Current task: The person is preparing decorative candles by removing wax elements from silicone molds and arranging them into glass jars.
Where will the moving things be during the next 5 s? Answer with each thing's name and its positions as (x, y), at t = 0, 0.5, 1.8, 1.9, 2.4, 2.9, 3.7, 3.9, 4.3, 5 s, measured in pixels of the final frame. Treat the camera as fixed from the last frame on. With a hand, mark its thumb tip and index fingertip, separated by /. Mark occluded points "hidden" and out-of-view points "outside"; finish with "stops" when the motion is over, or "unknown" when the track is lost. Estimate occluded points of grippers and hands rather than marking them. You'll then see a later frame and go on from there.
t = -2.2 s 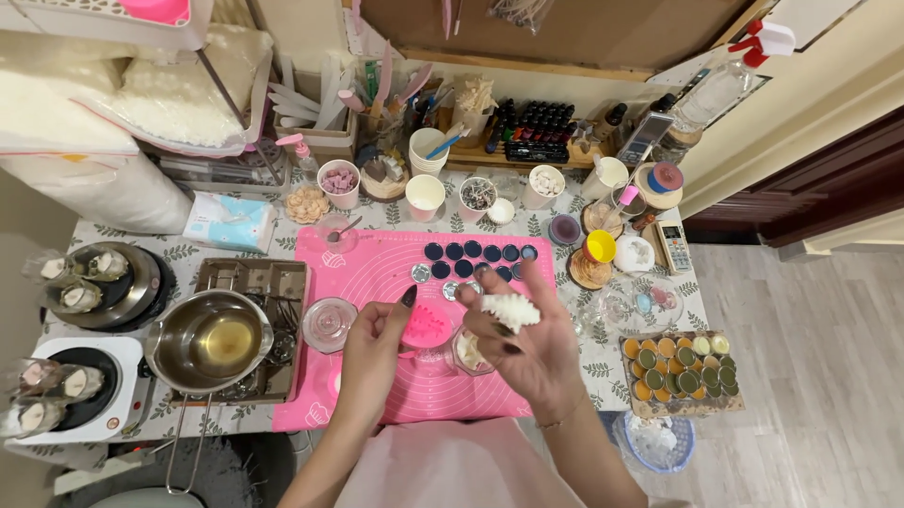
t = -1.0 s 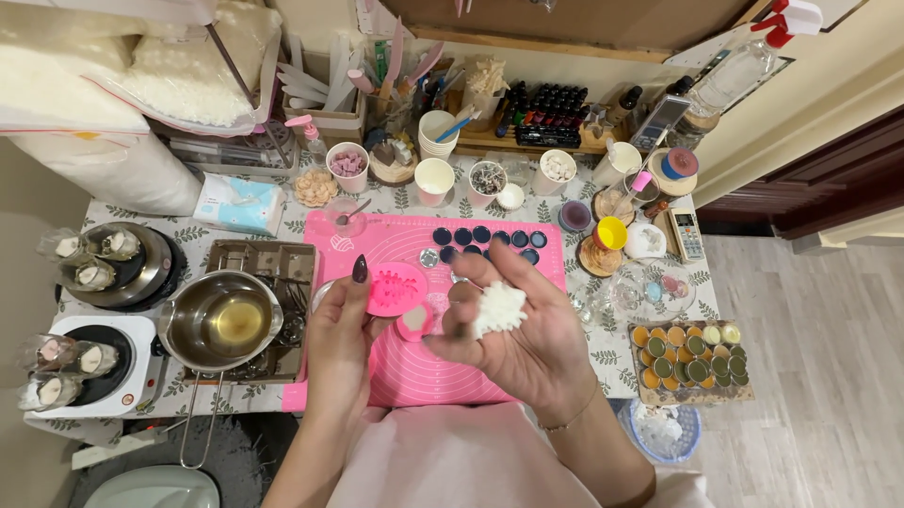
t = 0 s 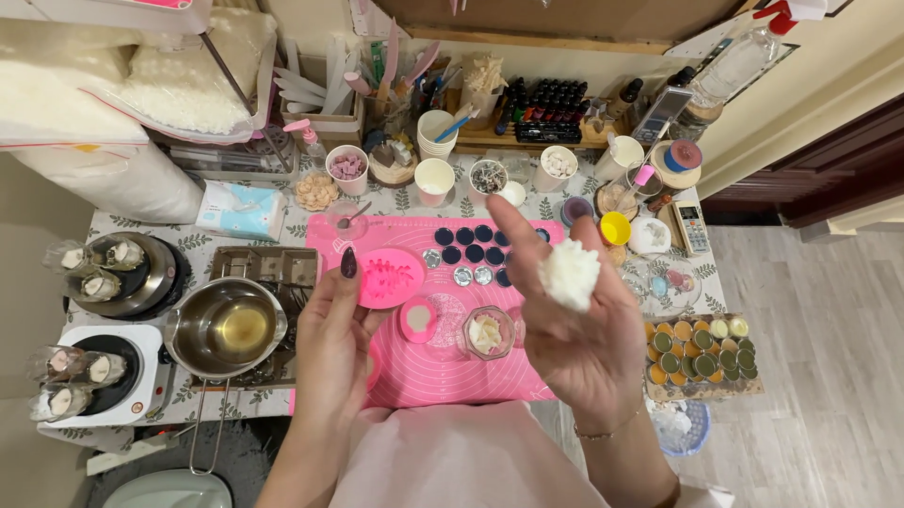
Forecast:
small oval pink silicone mold: (387, 278) (388, 281) (383, 290) (386, 288) (393, 284) (394, 286) (380, 291) (388, 295) (399, 287) (428, 303)
white wax sprig: (569, 275) (487, 279) (471, 261) (463, 259) (462, 258) (451, 318) (426, 291) (443, 273) (465, 267) (512, 258)
left hand: (349, 273)/(367, 270) (346, 277)/(363, 274) (345, 282)/(363, 277) (349, 283)/(365, 276) (361, 282)/(374, 274) (361, 286)/(375, 275) (355, 283)/(374, 278) (357, 285)/(377, 278) (363, 285)/(380, 278) (393, 289)/(400, 268)
right hand: (591, 222)/(493, 207) (525, 256)/(481, 257) (504, 275)/(482, 238) (493, 277)/(476, 240) (473, 295)/(477, 248) (473, 360)/(475, 287) (434, 339)/(456, 272) (452, 308)/(453, 250) (505, 257)/(468, 246) (530, 291)/(523, 237)

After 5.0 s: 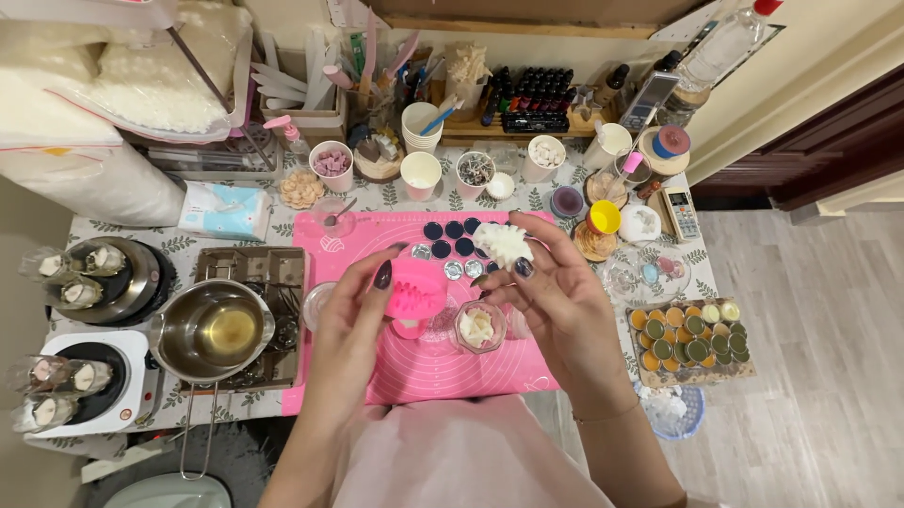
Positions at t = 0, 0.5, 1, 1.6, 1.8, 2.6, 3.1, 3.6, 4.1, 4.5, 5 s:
small oval pink silicone mold: (414, 291) (430, 318) (429, 326) (312, 310) (297, 317) (570, 306) (578, 344) stops
white wax sprig: (501, 244) (486, 255) (472, 266) (479, 321) (476, 323) (473, 327) (473, 327) hidden hidden hidden hidden
large round pink silicone mold: (410, 325) (410, 325) (410, 325) (410, 325) (410, 325) (412, 314) (412, 317) (436, 289) (411, 296) (419, 297) (424, 284)
large white wax flower: (407, 312) (407, 312) (407, 312) (407, 312) (407, 312) (410, 313) (409, 315) (431, 286) (412, 292) (422, 293) (426, 280)
left hand: (381, 279)/(388, 258) (438, 256)/(452, 237) (430, 266)/(443, 285) (270, 265)/(293, 241) (252, 275)/(276, 255) (414, 332)/(400, 281) (420, 338)/(395, 289) (453, 319)/(399, 239) (375, 283)/(394, 276) (376, 281)/(396, 287) (383, 280)/(407, 276)
right hand: (519, 276)/(510, 221) (513, 276)/(500, 228) (496, 289)/(483, 240) (485, 336)/(486, 310) (483, 337)/(482, 315) (575, 324)/(560, 319) (588, 343)/(588, 339) (479, 311)/(459, 286) (452, 301)/(432, 290) (465, 300)/(445, 290) (468, 294)/(444, 274)

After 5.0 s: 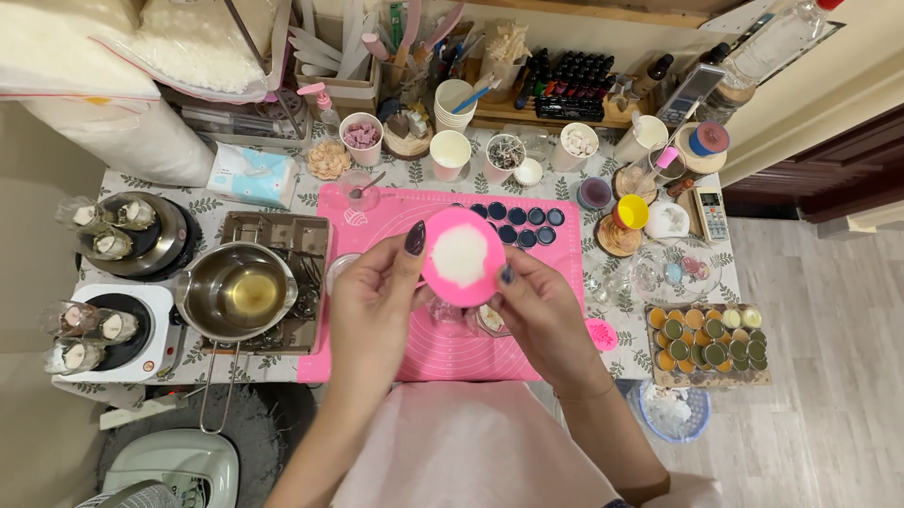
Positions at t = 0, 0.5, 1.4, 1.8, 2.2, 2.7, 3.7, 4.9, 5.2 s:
large round pink silicone mold: (460, 257) (464, 261) (473, 275) (478, 281) (470, 287) (455, 288) (441, 279) (397, 313) (413, 310)
large white wax flower: (459, 255) (461, 262) (466, 272) (474, 280) (465, 284) (484, 278) (526, 246) (502, 242) (488, 250)
left hand: (419, 250)/(440, 250) (440, 239)/(449, 243) (421, 241)/(454, 252) (436, 252)/(466, 261) (436, 250)/(453, 278) (426, 244)/(433, 272) (403, 237)/(412, 268) (404, 236)/(434, 218) (481, 286)/(470, 236)
right hand: (500, 273)/(476, 251) (486, 294)/(472, 257) (511, 306)/(489, 278) (508, 306)/(484, 278) (482, 314)/(524, 232) (490, 303)/(486, 273) (554, 273)/(538, 237) (526, 271)/(515, 229) (521, 281)/(510, 245)

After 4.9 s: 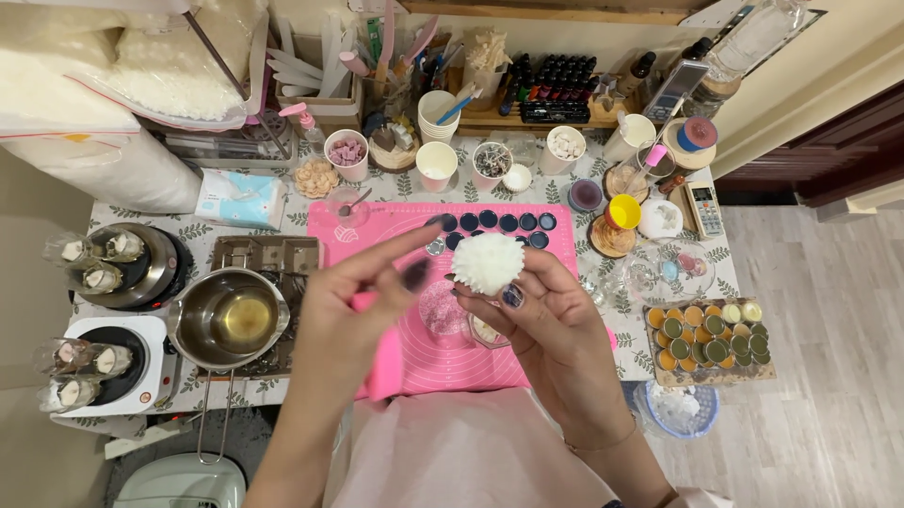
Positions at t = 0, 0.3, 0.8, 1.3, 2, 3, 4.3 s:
large round pink silicone mold: (381, 346) (397, 343) (398, 353) (396, 362) (377, 357) (595, 342) (589, 349)
large white wax flower: (487, 262) (473, 272) (470, 286) (462, 298) (487, 322) (482, 323) hidden
small round pink silicone mold: hidden hidden hidden hidden hidden (357, 361) (421, 296)
small round white wax flower: hidden hidden hidden hidden hidden (356, 361) (421, 300)
left hand: (385, 266)/(415, 244) (466, 313)/(452, 261) (443, 294)/(442, 275) (421, 282)/(419, 303) (352, 277)/(379, 280) (351, 404)/(327, 390) (390, 320)/(390, 284)
right hand: (511, 294)/(499, 250) (507, 304)/(495, 267) (503, 308)/(484, 278) (507, 307)/(483, 291) (495, 332)/(497, 316) (606, 348)/(616, 341) (443, 317)/(425, 277)

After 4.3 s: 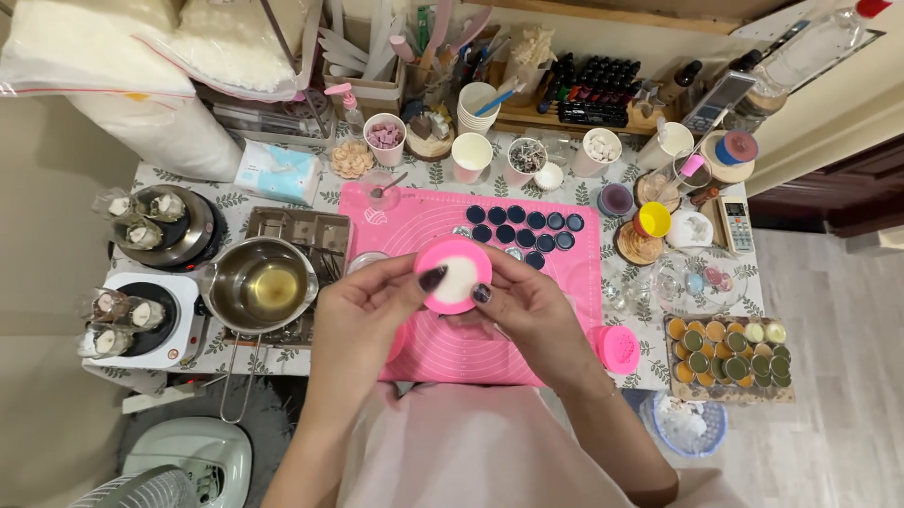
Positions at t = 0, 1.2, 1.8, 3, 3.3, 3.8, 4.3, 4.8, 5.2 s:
small round pink silicone mold: (453, 274) (452, 266) (465, 273) (465, 269) (458, 263) (457, 253) (417, 250) (413, 261) (410, 266)
small round white wax flower: (453, 278) (456, 270) (469, 277) (467, 269) (460, 268) (512, 242) (521, 243) (513, 253) (529, 303)
left hand: (430, 288)/(430, 256) (404, 254)/(428, 247) (428, 251)/(448, 266) (444, 240)/(457, 260) (437, 241)/(440, 243) (436, 243)/(435, 243) (378, 240)/(395, 243) (372, 251)/(386, 250) (369, 259)/(383, 254)
right hand: (479, 292)/(464, 252) (492, 273)/(472, 245) (493, 287)/(474, 242) (493, 266)/(475, 251) (491, 281)/(476, 239) (535, 247)/(503, 239) (559, 247)/(514, 239) (550, 263)/(522, 229) (522, 302)/(530, 286)

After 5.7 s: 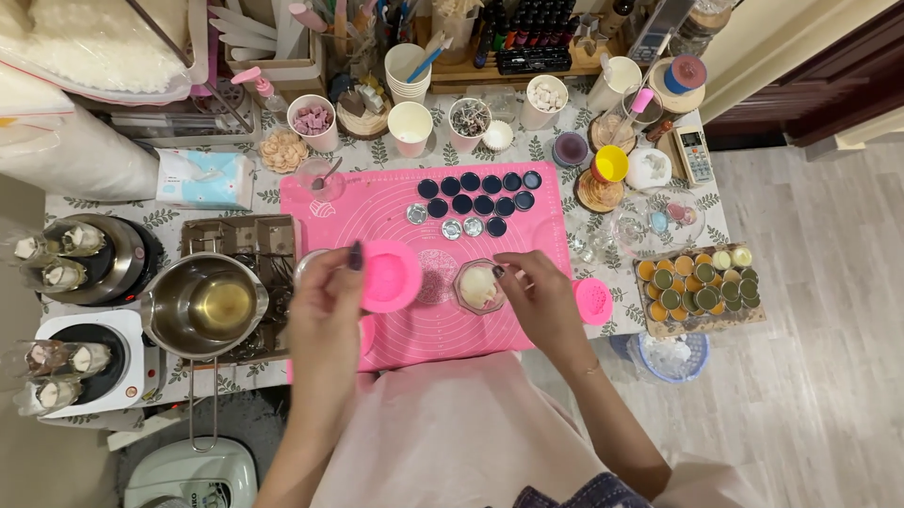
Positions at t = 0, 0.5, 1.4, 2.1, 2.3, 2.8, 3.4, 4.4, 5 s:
small round pink silicone mold: (386, 275) (606, 289) (587, 301) stops
oval pink mold with wax leaf: (366, 336) (366, 336) (354, 345) (426, 292) (426, 268) (426, 255) (430, 274) (424, 266) (426, 255)
left hand: (350, 262)/(360, 254) (386, 360)/(354, 342) (373, 359)/(329, 330) (448, 329)/(417, 247) (447, 313)/(418, 228) (448, 304)/(412, 218) (412, 288)/(420, 261) (392, 260)/(421, 263) (398, 266)/(421, 269)
right hand: (502, 276)/(498, 258) (600, 283)/(609, 272) (476, 300)/(468, 276) (507, 259)/(494, 256) (589, 315)/(583, 329) (537, 328)/(527, 319) (471, 276)/(448, 257) (481, 260)/(450, 247) (476, 249)/(447, 245)

